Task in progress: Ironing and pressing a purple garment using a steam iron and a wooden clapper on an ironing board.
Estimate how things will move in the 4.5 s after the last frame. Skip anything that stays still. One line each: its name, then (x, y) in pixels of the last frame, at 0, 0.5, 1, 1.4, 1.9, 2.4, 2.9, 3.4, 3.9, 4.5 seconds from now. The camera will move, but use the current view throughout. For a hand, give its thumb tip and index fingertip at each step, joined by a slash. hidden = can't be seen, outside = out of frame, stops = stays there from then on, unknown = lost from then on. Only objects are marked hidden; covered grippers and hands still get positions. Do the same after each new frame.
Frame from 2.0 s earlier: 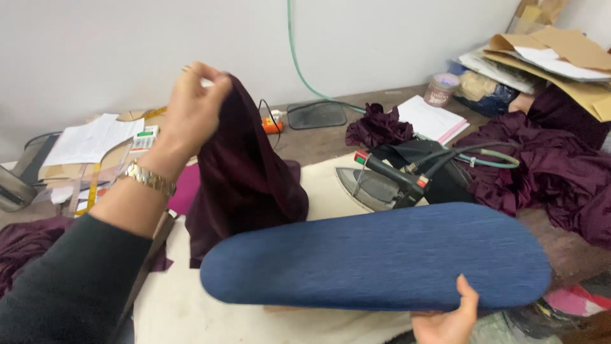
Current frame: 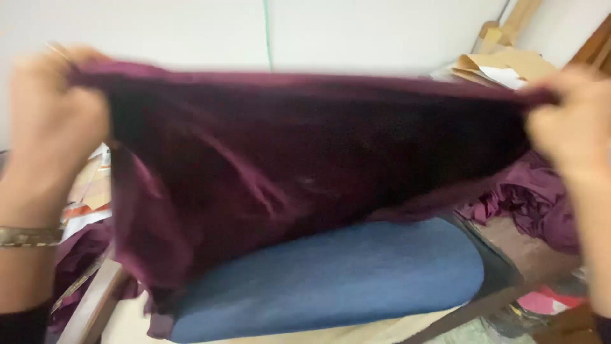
purple garment panel with darts: (296, 158) (350, 241) (347, 242) (342, 238) (350, 252) (334, 281) (335, 282) (325, 277) (314, 283) (311, 283)
left hand: (99, 89)/(125, 74) (142, 293)/(185, 253) (141, 293)/(157, 260) (124, 293)/(133, 290) (145, 329)/(158, 304) outside (161, 281)/(155, 290) (148, 287)/(159, 306) (119, 290)/(124, 299) (124, 300)/(134, 310)
right hand: (539, 91)/(531, 77) (501, 252)/(489, 230) (497, 263)/(472, 242) (512, 259)/(486, 241) unknown

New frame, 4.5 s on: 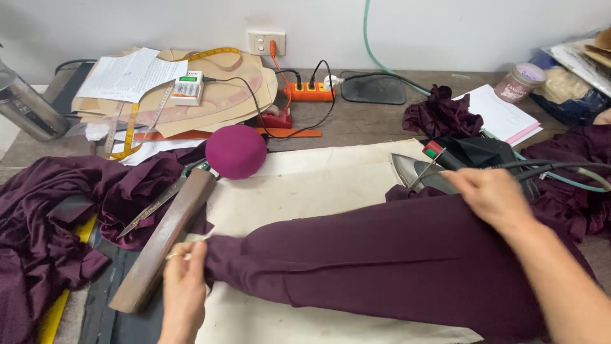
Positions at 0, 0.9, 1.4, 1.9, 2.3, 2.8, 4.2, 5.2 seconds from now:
purple garment panel with darts: (391, 268) (401, 263) (393, 269) (376, 264) (390, 257) (390, 256) (414, 255) (414, 255)
steam iron with red switch: (439, 170) (439, 170) (439, 170) (439, 170) (439, 170) (439, 170) (516, 219) (498, 255)
left hand: (206, 242)/(213, 253) (211, 254)/(241, 260) (221, 248)/(217, 248) (183, 225)/(182, 227) (218, 238)/(218, 246) (194, 255)/(188, 262) (418, 209)/(418, 206) (345, 236)/(333, 223)
right hand: (447, 176)/(466, 196) (545, 229)/(559, 247) (579, 261)/(608, 285) (441, 206)/(444, 212) (424, 198)/(428, 203) (460, 210)/(447, 204) (544, 183)/(546, 190) (504, 252)/(518, 253)

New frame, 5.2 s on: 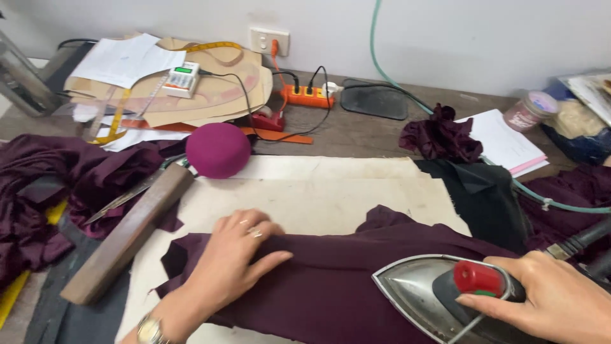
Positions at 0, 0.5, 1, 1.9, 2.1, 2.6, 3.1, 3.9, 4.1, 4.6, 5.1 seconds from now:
purple garment panel with darts: (329, 287) (288, 284) (288, 282) (288, 282) (288, 282) (288, 282) (288, 282) (288, 282) (288, 282) (288, 282) (286, 269)
steam iron with red switch: (458, 298) (386, 276) (378, 275) (334, 268) (363, 264) (372, 267) (418, 255) (401, 158) (376, 154) (371, 159) (362, 157)
wooden clapper: (128, 233) (128, 233) (128, 233) (128, 233) (128, 233) (128, 233) (126, 228) (315, 242) (256, 193) (149, 244) (149, 244)
left hand: (292, 259)/(284, 243) (191, 243)/(175, 269) (232, 247)/(221, 240) (260, 303)/(248, 230) (238, 286)/(202, 223) (241, 283)/(248, 234) (144, 246)/(119, 222) (371, 244)/(370, 230) (244, 218)/(262, 194) (167, 264)/(154, 233) (207, 303)/(216, 316)
right hand: (461, 298)/(477, 300) (389, 277)/(406, 265) (387, 269)/(394, 262) (342, 255)/(359, 255) (378, 255)/(384, 253) (390, 261)/(396, 255) (423, 230)/(430, 239) (392, 126)/(426, 134) (367, 132)/(397, 135) (367, 144)/(390, 143) (253, 226)/(259, 250)

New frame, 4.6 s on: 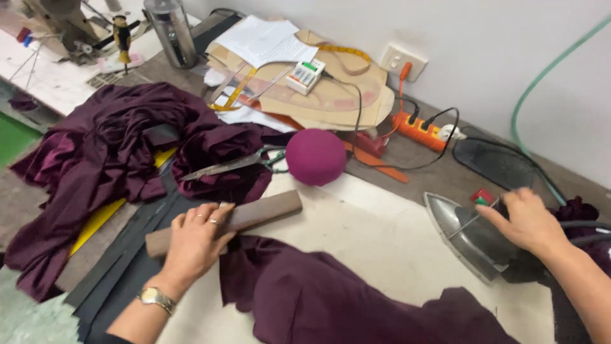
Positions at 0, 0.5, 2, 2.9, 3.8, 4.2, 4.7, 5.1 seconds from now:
purple garment panel with darts: (344, 306) (333, 341) (322, 306) (330, 338) outside outside stops
steam iron with red switch: (477, 234) (489, 243) (479, 225) (467, 325) (321, 297) (352, 299) (516, 294) (517, 249)
wooden clapper: (225, 223) (227, 225) (227, 225) (227, 225) (227, 225) (233, 224) (275, 245) (322, 263)
left hand: (231, 246)/(232, 212) (256, 308)/(259, 325) (257, 256)/(253, 275) (305, 330)/(312, 262) (270, 290)/(287, 263) (236, 239)/(226, 207) (265, 273)/(269, 218) (307, 269)/(322, 245)
right hand: (476, 213)/(503, 222) (328, 256)/(324, 281) (483, 198)/(493, 213) (499, 317)/(494, 308) (290, 253)/(343, 266) (329, 248)/(377, 265) (491, 240)/(563, 286) (508, 203)/(544, 238)

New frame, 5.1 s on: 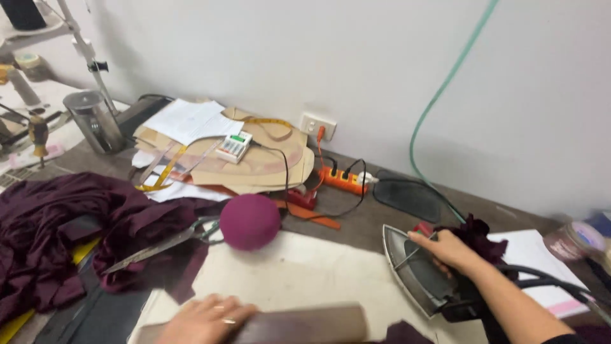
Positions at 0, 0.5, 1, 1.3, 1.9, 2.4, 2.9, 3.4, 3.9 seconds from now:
purple garment panel with darts: (401, 334) (401, 334) outside outside outside outside outside outside outside
steam iron with red switch: (428, 269) (413, 258) stops
wooden clapper: (258, 327) (164, 289) (151, 295) stops
left hand: (242, 338)/(257, 307) (157, 323)/(145, 290) (320, 291)/(319, 282) (343, 342)/(328, 341) outside outside outside outside outside
right hand: (409, 231)/(439, 256) (424, 244)/(433, 236) (458, 333)/(451, 318) outside outside outside outside outside outside

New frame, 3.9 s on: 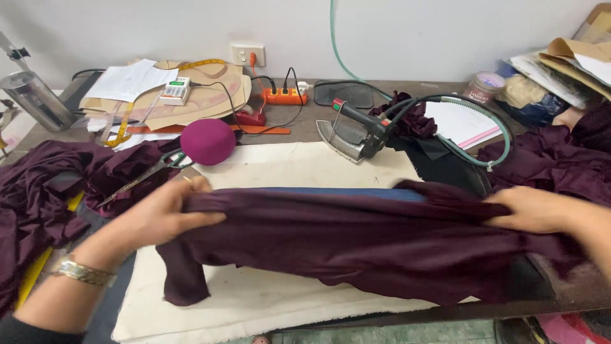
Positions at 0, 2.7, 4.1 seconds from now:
purple garment panel with darts: (353, 239) (310, 214) (316, 238)
left hand: (221, 215)/(206, 213) (132, 166)/(137, 171) (186, 201)/(186, 207)

